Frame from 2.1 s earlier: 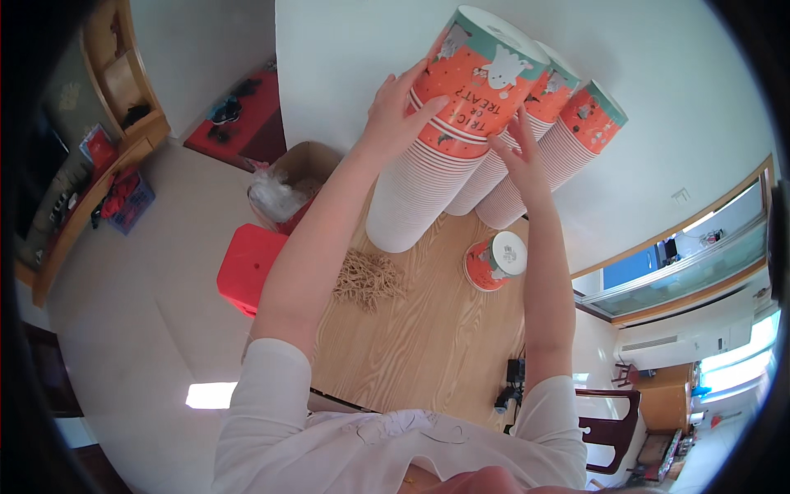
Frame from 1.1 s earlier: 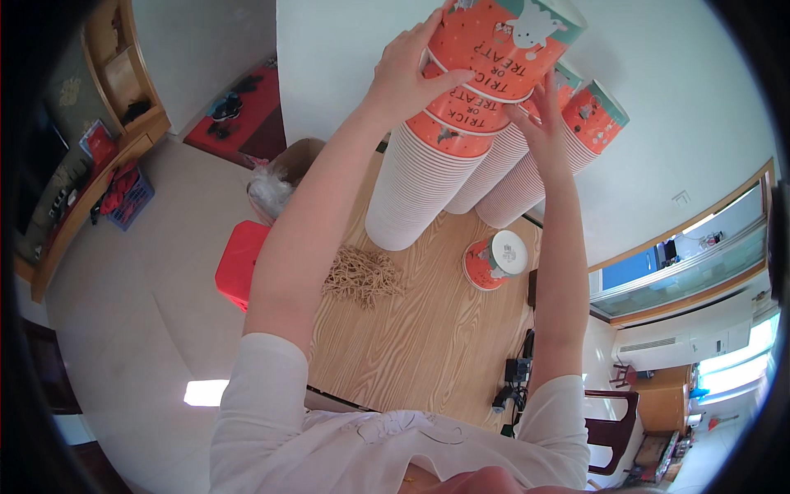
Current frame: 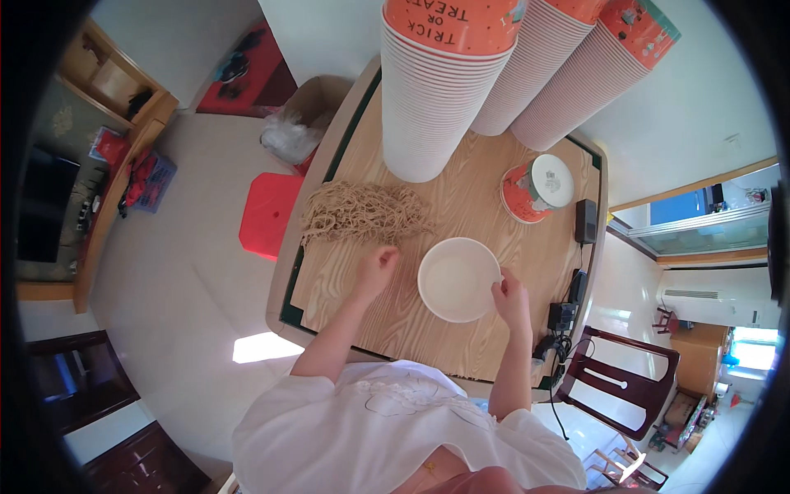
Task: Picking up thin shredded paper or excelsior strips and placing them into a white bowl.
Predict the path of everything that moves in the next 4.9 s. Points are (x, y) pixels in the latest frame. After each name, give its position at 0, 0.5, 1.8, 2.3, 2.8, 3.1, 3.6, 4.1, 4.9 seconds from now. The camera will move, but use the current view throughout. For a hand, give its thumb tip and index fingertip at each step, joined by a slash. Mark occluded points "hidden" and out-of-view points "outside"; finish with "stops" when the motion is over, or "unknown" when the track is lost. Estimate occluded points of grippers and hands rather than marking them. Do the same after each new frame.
orange Halloween paper bucket with white interior: (459, 279) (447, 315) (447, 315) (447, 315) (446, 307) (444, 308) (430, 334) (431, 300) (427, 295)
thin tan paper string: hidden hidden (434, 297) (408, 298) (426, 286) hidden hidden hidden (397, 309)
left hand: (395, 254)/(395, 250) (363, 209)/(358, 209) (428, 305)/(425, 302) (398, 305)/(394, 304) (420, 287)/(426, 280) (417, 283)/(425, 279) (434, 300)/(434, 299) (339, 259)/(340, 257) (453, 309)/(449, 306)
right hand: (497, 284)/(499, 269) (495, 290)/(505, 272) (452, 270)/(433, 270) (425, 292)/(418, 298) (432, 292)/(429, 285) (460, 270)/(458, 251) (459, 308)/(466, 288) (465, 299)/(469, 285) (473, 309)/(471, 306)

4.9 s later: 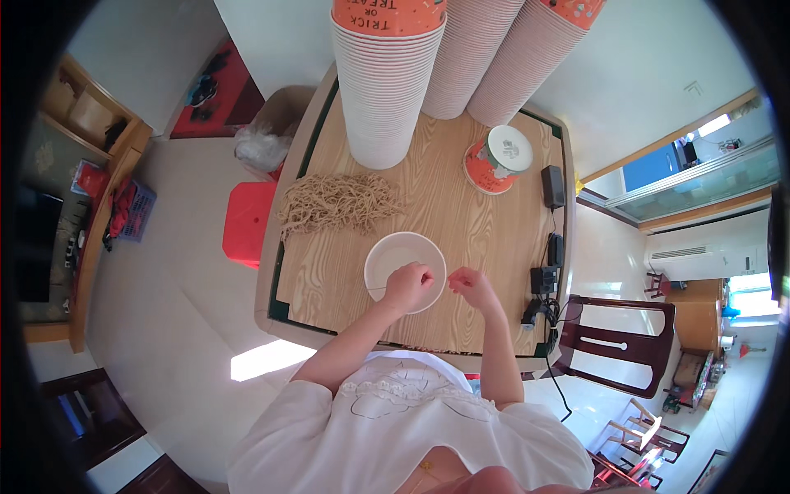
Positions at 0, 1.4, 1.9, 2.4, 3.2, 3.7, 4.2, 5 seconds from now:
thin tan paper string: (378, 289) (380, 291) (381, 292) (380, 293) (442, 267) (439, 271) (444, 270) (440, 282)
right hand: (452, 283)/(451, 280) (446, 283)/(447, 279) (446, 285)/(447, 279) (448, 285)/(448, 279) (448, 269)/(448, 264) (447, 269)/(446, 276) stops

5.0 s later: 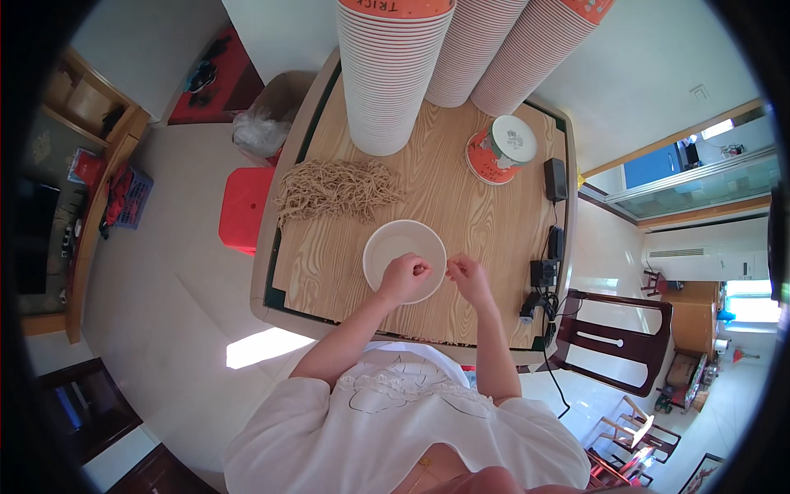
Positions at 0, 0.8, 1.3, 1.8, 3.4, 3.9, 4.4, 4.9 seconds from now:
orange Halloween paper bucket with white interior: (404, 261) (402, 260) (402, 260) (402, 260) (413, 291) (436, 303) stops
thin tan paper string: (439, 272) (439, 270) (439, 270) (440, 271) hidden (438, 254) stops
left hand: (429, 272)/(426, 270) (431, 273)/(429, 269) (432, 271)/(430, 270) (432, 272)/(431, 271) (432, 249)/(432, 247) (436, 257)/(432, 250) (444, 257)/(446, 258) (446, 258)/(442, 255)
right hand: (451, 265)/(448, 264) (445, 272)/(445, 268) (444, 272)/(445, 268) (444, 273)/(444, 268) (457, 251)/(458, 253) (447, 251)/(448, 251) stops

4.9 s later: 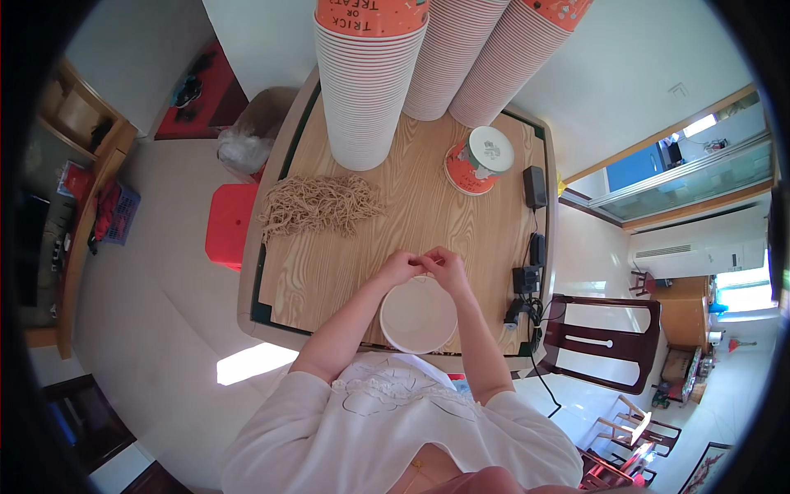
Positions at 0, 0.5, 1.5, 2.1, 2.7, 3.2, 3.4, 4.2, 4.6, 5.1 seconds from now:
thin tan paper string: (422, 266) (425, 266) (425, 276) (419, 281) (416, 283) (424, 281) (423, 279) stops
left hand: (427, 269)/(423, 266) (424, 267)/(420, 267) (417, 286)/(412, 280) (416, 281)/(415, 280) (401, 282)/(406, 285) (409, 289)/(417, 286) (417, 288)/(424, 285) (414, 270)/(417, 275) stops
right hand: (424, 259)/(426, 259) (426, 258)/(426, 259) (427, 267)/(427, 268) (422, 277)/(423, 275) (423, 273)/(426, 275) (426, 269)/(429, 282) (423, 268)/(424, 279) (423, 272)/(426, 277) (423, 274)/(425, 274) (424, 276)/(422, 270)

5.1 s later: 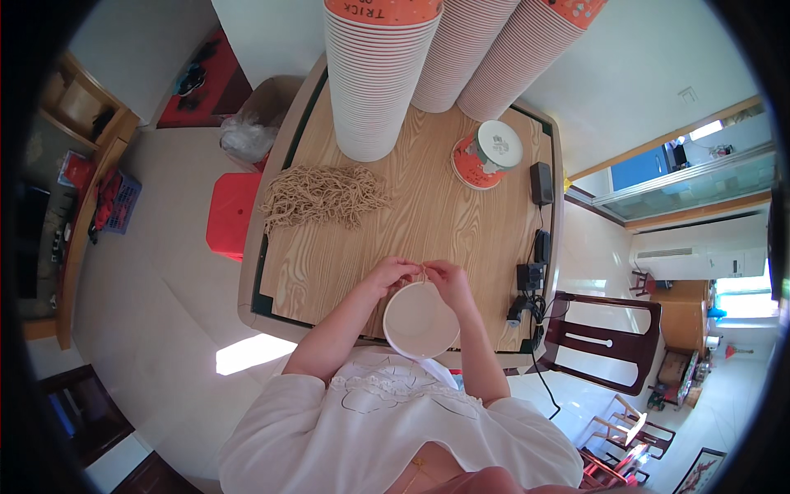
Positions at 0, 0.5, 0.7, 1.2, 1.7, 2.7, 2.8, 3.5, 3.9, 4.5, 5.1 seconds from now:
left hand: (418, 270)/(419, 269) (418, 268)/(420, 268) (419, 271)/(420, 269) (416, 267)/(417, 266) (418, 262)/(419, 261) (410, 273)/(411, 272) (410, 275)/(411, 274) (406, 279)/(405, 279) (407, 286)/(406, 282) stops
right hand: (429, 271)/(427, 265) (424, 271)/(428, 270) (426, 270)/(429, 270) (427, 263)/(424, 267) (422, 262)/(420, 270) (422, 273)/(422, 278) (422, 275)/(422, 279) (427, 285)/(426, 290) (426, 282)/(424, 285) (429, 295)/(426, 285) (430, 296)/(428, 287)

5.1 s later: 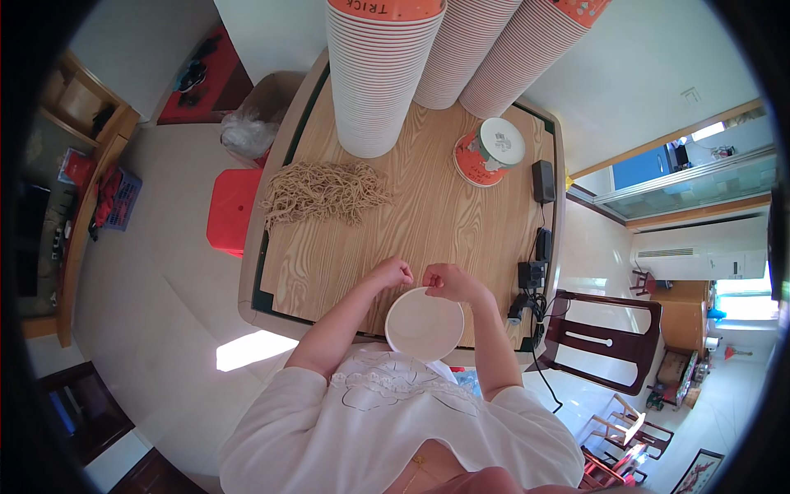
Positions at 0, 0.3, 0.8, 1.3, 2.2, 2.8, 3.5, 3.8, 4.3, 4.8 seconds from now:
orange Halloween paper bucket with white interior: (425, 324) (435, 296) (417, 287) stops
thin tan paper string: hidden hidden hidden (399, 282) (399, 273) (438, 271) stops
left hand: (410, 282)/(409, 279) (385, 257)/(385, 256) (410, 244)/(414, 240) (379, 279)/(381, 275) (389, 274)/(391, 270) (367, 275)/(366, 273) (371, 289)/(372, 282) stops
right hand: (431, 293)/(429, 284) (453, 270)/(457, 265) (440, 261)/(446, 247) (418, 293)/(416, 295) (405, 277)/(407, 273) (397, 284)/(398, 281) (395, 288)/(394, 285) (395, 284)/(398, 281) (393, 289)/(393, 285) (391, 287)/(392, 284)

